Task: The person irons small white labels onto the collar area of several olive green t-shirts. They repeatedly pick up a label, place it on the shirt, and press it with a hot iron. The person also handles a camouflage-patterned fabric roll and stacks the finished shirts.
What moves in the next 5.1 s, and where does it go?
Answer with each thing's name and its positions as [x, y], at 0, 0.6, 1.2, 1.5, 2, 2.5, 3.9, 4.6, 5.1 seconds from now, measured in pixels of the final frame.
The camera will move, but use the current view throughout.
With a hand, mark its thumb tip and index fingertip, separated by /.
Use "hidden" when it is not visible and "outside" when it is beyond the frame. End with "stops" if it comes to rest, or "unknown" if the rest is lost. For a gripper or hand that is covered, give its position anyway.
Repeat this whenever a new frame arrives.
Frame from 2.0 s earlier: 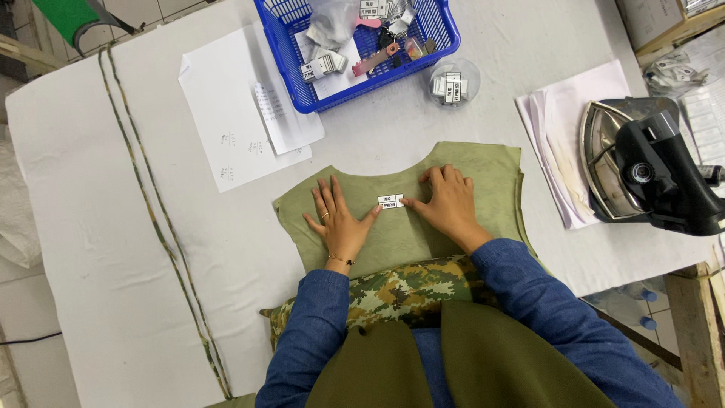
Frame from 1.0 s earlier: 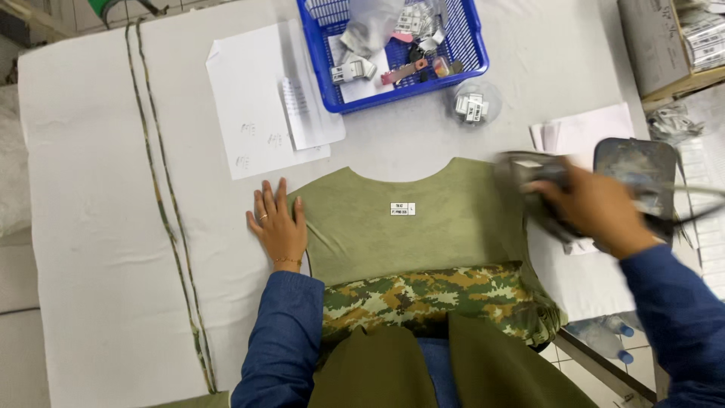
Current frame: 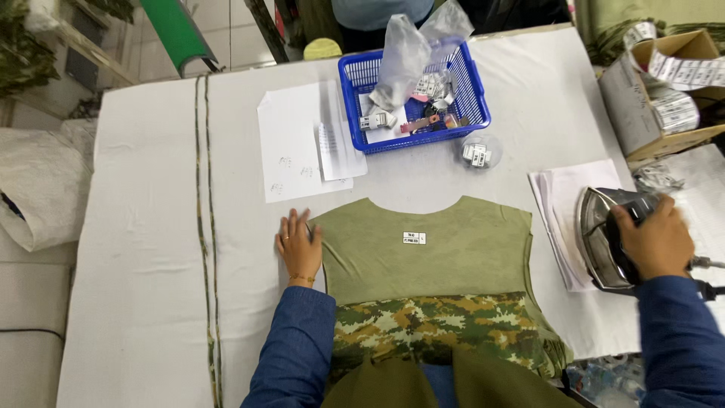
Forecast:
small white label: hidden hidden hidden hidden hidden hidden [489, 151] [406, 265] [400, 262]
olive green shirt panel: hidden [405, 326] [405, 255] stops
left hand: [318, 227]/[310, 212] [380, 340]/[387, 326] [319, 230]/[314, 240] [330, 226]/[320, 230] [322, 234]/[306, 225] [369, 251]/[366, 225] [378, 295]/[371, 279] [394, 267]/[392, 270] [393, 265]/[388, 273]
right hand: [617, 207]/[662, 199] [416, 352]/[426, 334] [467, 216]/[472, 212] [462, 220]/[472, 215] [459, 211]/[471, 194] [437, 243]/[440, 210] [480, 155]/[479, 142] [395, 269]/[396, 259] [395, 262]/[399, 256]

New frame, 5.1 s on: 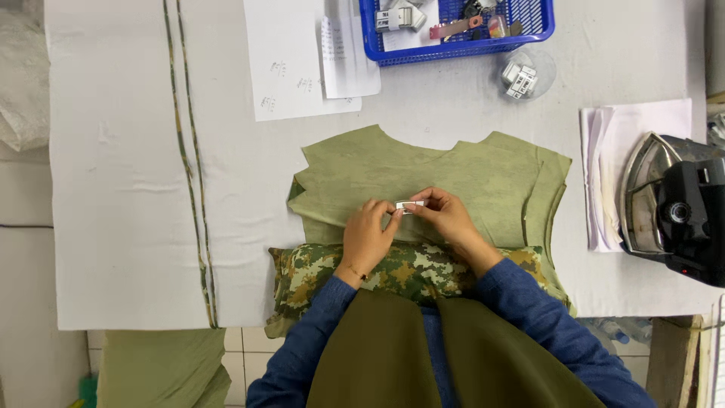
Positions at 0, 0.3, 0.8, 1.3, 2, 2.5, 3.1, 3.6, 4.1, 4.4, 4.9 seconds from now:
black steam iron: [680, 207] [680, 207] [680, 207] [680, 207] [433, 190] [572, 192] [675, 208] stops
olive green shirt panel: hidden hidden hidden hidden hidden hidden hidden [405, 271] [416, 268] [413, 200] [407, 205]
left hand: [402, 211]/[394, 218] [393, 199]/[369, 180] [393, 201]/[352, 169] [351, 192]/[328, 167] [271, 189]/[265, 171] [274, 187]/[263, 173] [338, 231]/[337, 215] [357, 279]/[360, 283] [339, 294]/[325, 286] [333, 169]/[321, 163] [324, 166]/[326, 160]
right hand: [404, 206]/[408, 199] [408, 199]/[419, 187] [416, 198]/[441, 184] [596, 189]/[612, 182] [381, 205]/[383, 180] [551, 152]/[579, 141] [456, 268]/[459, 257] [455, 292]/[458, 271] [519, 282]/[520, 284] [500, 164]/[498, 153] [491, 150]/[498, 150]

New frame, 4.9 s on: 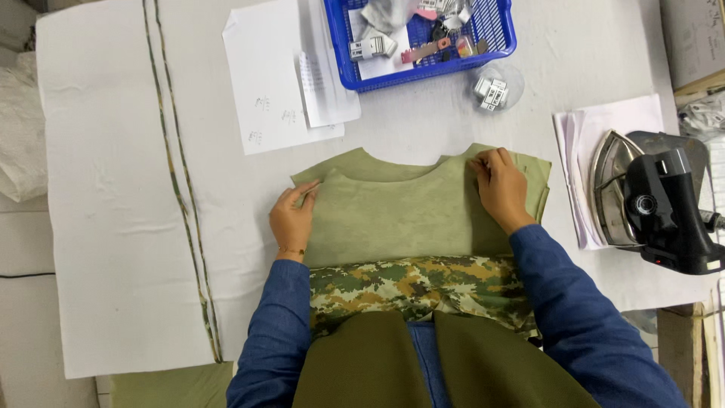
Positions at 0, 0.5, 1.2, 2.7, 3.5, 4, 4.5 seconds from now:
small white label: hidden hidden [501, 86] [404, 220] [403, 214] [400, 211] [399, 210]
small white label: hidden hidden hidden [412, 207] [491, 90] stops
left hand: [314, 192]/[315, 186] [389, 240]/[388, 209] [350, 205]/[330, 176] [390, 223]/[354, 188] [388, 217]/[347, 185] stops
right hand: [473, 161]/[479, 161] [411, 243]/[420, 204] [497, 96]/[501, 79] [426, 213]/[429, 205] [416, 216]/[435, 206] stops

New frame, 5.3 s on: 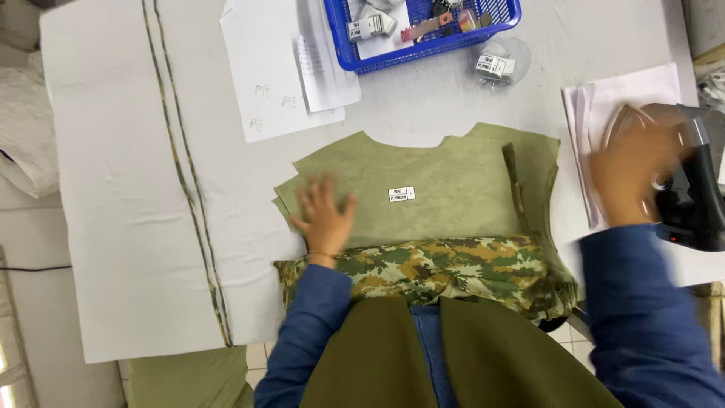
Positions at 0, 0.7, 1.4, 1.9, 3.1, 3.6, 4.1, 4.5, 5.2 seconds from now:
black steam iron: [674, 176] [417, 188] [656, 167] stops
olive green shirt panel: hidden hidden hidden [406, 264] [408, 257] [410, 255] [418, 257] [406, 198] [401, 201]
left hand: [354, 192]/[327, 170] [282, 198]/[272, 178] [283, 201]/[269, 181] [378, 263]/[381, 255] [315, 254]/[322, 250] [311, 265]/[316, 262] [336, 289]/[304, 298] [316, 172]/[309, 180] [307, 175]/[299, 177]
right hand: [622, 154]/[632, 150] [371, 210]/[376, 187] [635, 124]/[663, 114] [428, 276]/[433, 273] [502, 286]/[508, 278] [517, 275]/[511, 259] [544, 247]/[545, 242] [496, 153]/[494, 137] [488, 139]/[494, 134]

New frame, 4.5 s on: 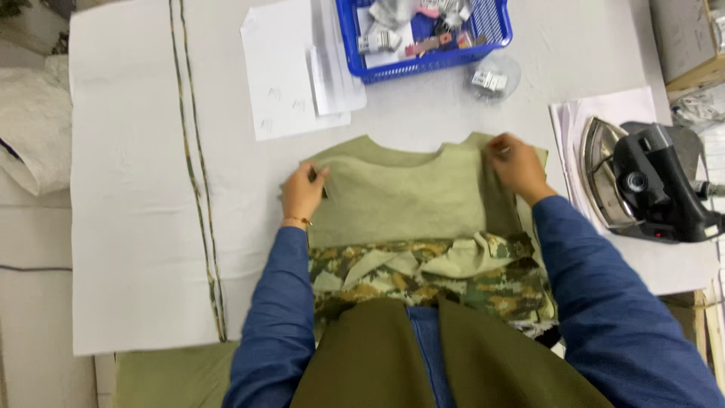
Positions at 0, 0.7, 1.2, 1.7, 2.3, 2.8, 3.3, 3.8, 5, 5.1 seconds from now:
black steam iron: [643, 181] [643, 181] [643, 181] [643, 181] [643, 181] [623, 170] [359, 179] [580, 175] [641, 178] [641, 178]
left hand: [326, 168]/[318, 176] [317, 170]/[309, 173] [322, 170]/[290, 157] [388, 200]/[387, 171] [310, 180]/[283, 160] [297, 202]/[281, 183] [277, 202]/[271, 192] [280, 203]/[272, 192] [371, 207]/[355, 175] [353, 199]/[332, 170]
right hand: [493, 160]/[492, 146] [486, 147]/[492, 143] [472, 156]/[486, 126] [402, 180]/[397, 168] [502, 157]/[516, 134] [600, 144]/[620, 129] [322, 190]/[320, 163] [562, 133]/[586, 128] [443, 168]/[450, 131] [477, 125]/[478, 110]

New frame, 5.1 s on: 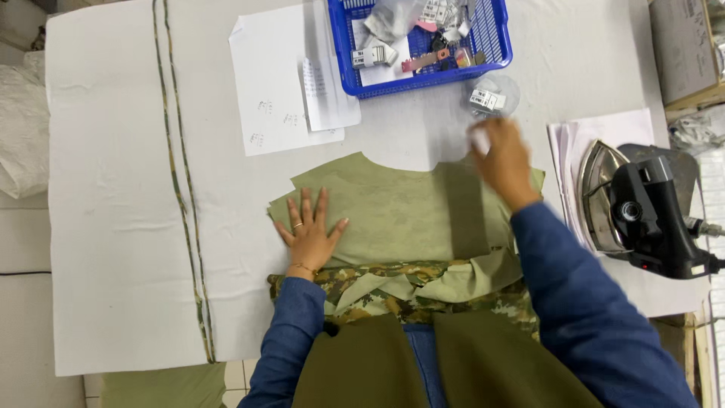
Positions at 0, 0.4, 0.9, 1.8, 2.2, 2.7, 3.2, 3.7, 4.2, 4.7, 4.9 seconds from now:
black steam iron: [643, 210] [643, 210] [643, 210] [643, 210] [643, 210] [637, 206] [405, 215] [592, 208] [648, 222] stops
small white label: [487, 99] [486, 95] [392, 218] [394, 214] [394, 213] [393, 215] [393, 215] [393, 215] [393, 215] hidden hidden
olive green shirt panel: hidden hidden hidden hidden hidden hidden hidden hidden [392, 272] [407, 224] [401, 223]
left hand: [346, 220]/[324, 190] [294, 229]/[261, 214] [371, 229]/[337, 202] [379, 218]/[337, 187] [382, 218]/[341, 187] [287, 218]/[262, 199] [278, 219]/[262, 204] [278, 220]/[261, 205] [357, 278]/[362, 266] [326, 210]/[323, 199] [333, 195]/[324, 197]
right hand: [473, 144]/[474, 130] [488, 100]/[491, 84] [410, 221]/[423, 205] [407, 214]/[426, 202] [405, 214]/[426, 202] [625, 178]/[653, 154] [363, 235]/[362, 208] [566, 172]/[586, 159] [409, 274]/[419, 239] [476, 201]/[482, 191] [457, 186]/[469, 179]

